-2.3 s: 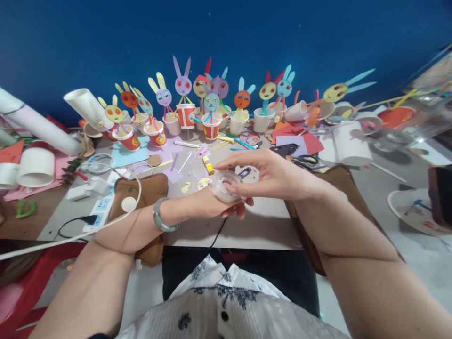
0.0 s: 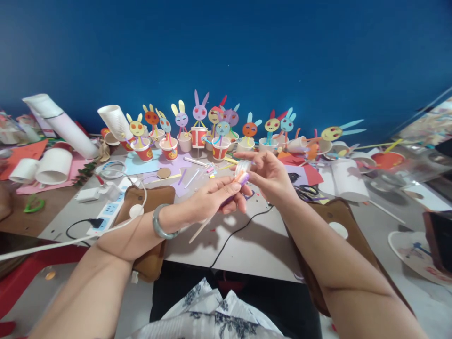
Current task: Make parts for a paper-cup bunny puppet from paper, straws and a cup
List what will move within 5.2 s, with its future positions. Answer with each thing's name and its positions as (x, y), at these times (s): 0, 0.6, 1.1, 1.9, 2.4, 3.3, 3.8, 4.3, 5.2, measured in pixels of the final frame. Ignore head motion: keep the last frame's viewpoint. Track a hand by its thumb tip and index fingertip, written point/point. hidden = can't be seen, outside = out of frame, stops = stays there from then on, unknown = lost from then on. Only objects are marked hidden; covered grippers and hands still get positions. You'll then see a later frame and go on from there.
clear tape roll: (243, 169) (238, 172) (239, 174) (247, 173) (241, 173) (247, 175) (250, 171) (241, 168) (240, 184)
bundle of white, orange and purple straws: (225, 201) (224, 199) (239, 186) (231, 181) (223, 180) (218, 192) (216, 194) (215, 188) (210, 191)
left hand: (247, 180)/(248, 193) (240, 181)/(248, 190) (247, 184)/(245, 203) (237, 177)/(233, 184) (232, 168)/(227, 171) (232, 166)/(222, 166) (232, 166)/(227, 165) (229, 161)/(226, 165) (223, 158)/(222, 159)
right hand: (242, 174)/(256, 168) (236, 182)/(238, 175) (238, 186)/(241, 176) (238, 180)/(251, 179) (233, 178)/(238, 171) (243, 180)/(253, 176) (249, 176)/(252, 165) (240, 175)/(242, 161) (249, 201)/(242, 200)

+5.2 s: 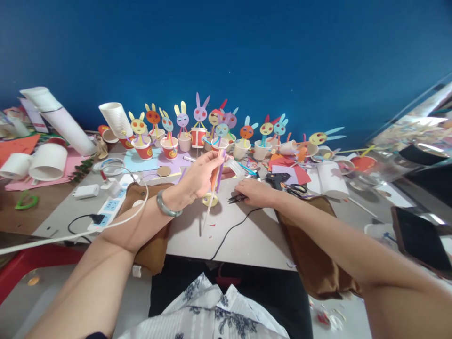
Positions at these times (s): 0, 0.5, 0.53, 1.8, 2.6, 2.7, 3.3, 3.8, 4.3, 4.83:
clear tape roll: (241, 180) (240, 188) (241, 188) (244, 215) (245, 213) (246, 211) (248, 218) (245, 234) (246, 226) (250, 181)
bundle of white, orange and purple straws: (214, 186) (212, 199) (212, 200) (215, 210) (218, 208) (218, 209) (217, 212) (213, 216) (210, 214) (214, 195)
purple-handled thread snips: (238, 197) (269, 178) (272, 176) (262, 195) (282, 184) (286, 193) (276, 204) (281, 239) (272, 238) (265, 174)
left hand: (226, 156)/(225, 157) (234, 171)/(231, 173) (236, 172)/(232, 174) (251, 192)/(243, 190) (250, 188)/(241, 187) (249, 185)/(240, 185) (252, 190)/(242, 188) (253, 198)/(244, 197) (247, 191)/(241, 191) (225, 161)/(222, 161)

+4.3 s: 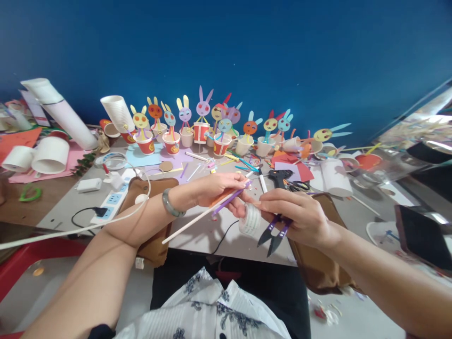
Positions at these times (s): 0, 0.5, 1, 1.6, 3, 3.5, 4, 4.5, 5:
clear tape roll: (250, 220) (253, 177) hidden hidden hidden hidden hidden hidden hidden
bundle of white, orange and purple straws: (213, 208) (217, 189) (220, 183) (230, 188) (240, 195) (240, 194) (242, 205) (243, 198) (242, 198)
purple-handled thread snips: (275, 233) (268, 170) hidden hidden hidden hidden hidden hidden hidden
left hand: (251, 186)/(245, 186) (229, 156)/(226, 155) (232, 156)/(230, 158) (244, 164)/(237, 166) (253, 179)/(248, 168) (252, 177)/(244, 156) (257, 186)/(249, 165) (260, 187)/(247, 188) (261, 193)/(250, 195)
right hand: (261, 210)/(257, 211) (258, 173)/(268, 176) (240, 176)/(245, 173) (236, 179)/(237, 179) (249, 180)/(244, 173) (246, 188)/(244, 165) (251, 173)/(248, 183) (256, 165)/(247, 173) (257, 162)/(245, 171)

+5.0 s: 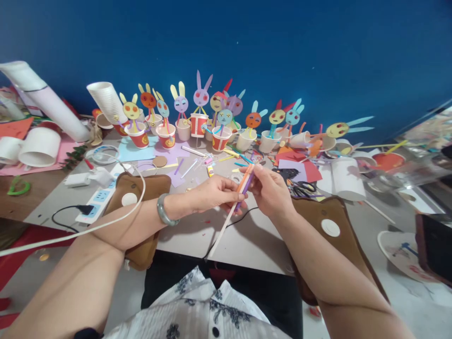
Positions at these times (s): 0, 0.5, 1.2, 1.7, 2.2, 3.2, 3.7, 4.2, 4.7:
bundle of white, orange and purple straws: (235, 202) (236, 208) (235, 195) (236, 191) (237, 203) (235, 190) (234, 204) (235, 204) (212, 150)
left hand: (257, 198)/(246, 199) (258, 204)/(246, 205) (252, 195)/(243, 198) (250, 194)/(239, 198) (253, 205)/(244, 209) (248, 198)/(239, 202) (254, 204)/(241, 213) (255, 207)/(242, 214) (217, 149)/(221, 154)
right hand: (255, 161)/(242, 171) (248, 168)/(238, 175) (244, 168)/(235, 175) (238, 174)/(233, 179) (249, 162)/(244, 171) (241, 168)/(236, 175) (249, 161)/(243, 172) (247, 163)/(240, 175) (252, 159)/(248, 168)

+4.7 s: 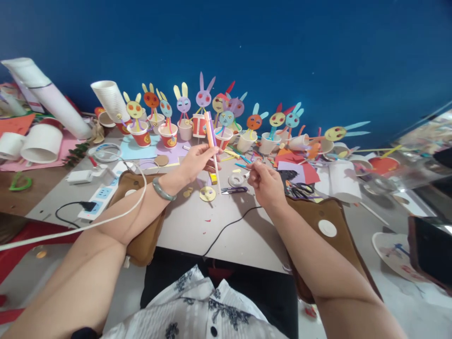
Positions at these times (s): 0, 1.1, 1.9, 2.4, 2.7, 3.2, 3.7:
bundle of white, orange and purple straws: (213, 151) (213, 160) (217, 179) (218, 185) (221, 190) (220, 196) (220, 197)
small yellow glue tube: (213, 176) (213, 176) (270, 164) (264, 169) stops
left hand: (218, 150)/(222, 155) (217, 153)/(216, 149) (219, 175)/(217, 150) (218, 179)/(223, 172) (218, 183)/(222, 180) stops
right hand: (253, 160)/(248, 169) (212, 178)/(220, 180) (268, 163)/(279, 170) outside unknown

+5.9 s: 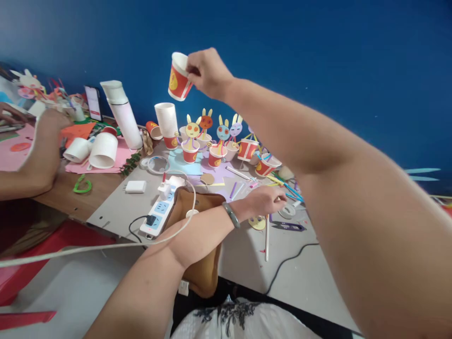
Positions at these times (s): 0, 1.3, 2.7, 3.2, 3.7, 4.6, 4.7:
bundle of white, orange and purple straws: (268, 231) (279, 232) stops
purple-handled thread snips: (288, 226) (288, 228) (295, 212) (345, 212) (338, 218) (325, 230) (325, 226)
red and white paper cup: (181, 77) (281, 187) (296, 180) (298, 185) (297, 180) (308, 188) (306, 187)
left hand: (293, 203)/(289, 199) (285, 182)/(280, 183) (305, 170)/(298, 176) (310, 180)/(303, 185) (299, 173)/(305, 180) (307, 175)/(316, 192) (308, 176)/(312, 191)
right hand: (193, 78)/(191, 82) (289, 224)/(288, 218) (300, 220)/(301, 220) (328, 209)/(322, 215) unknown

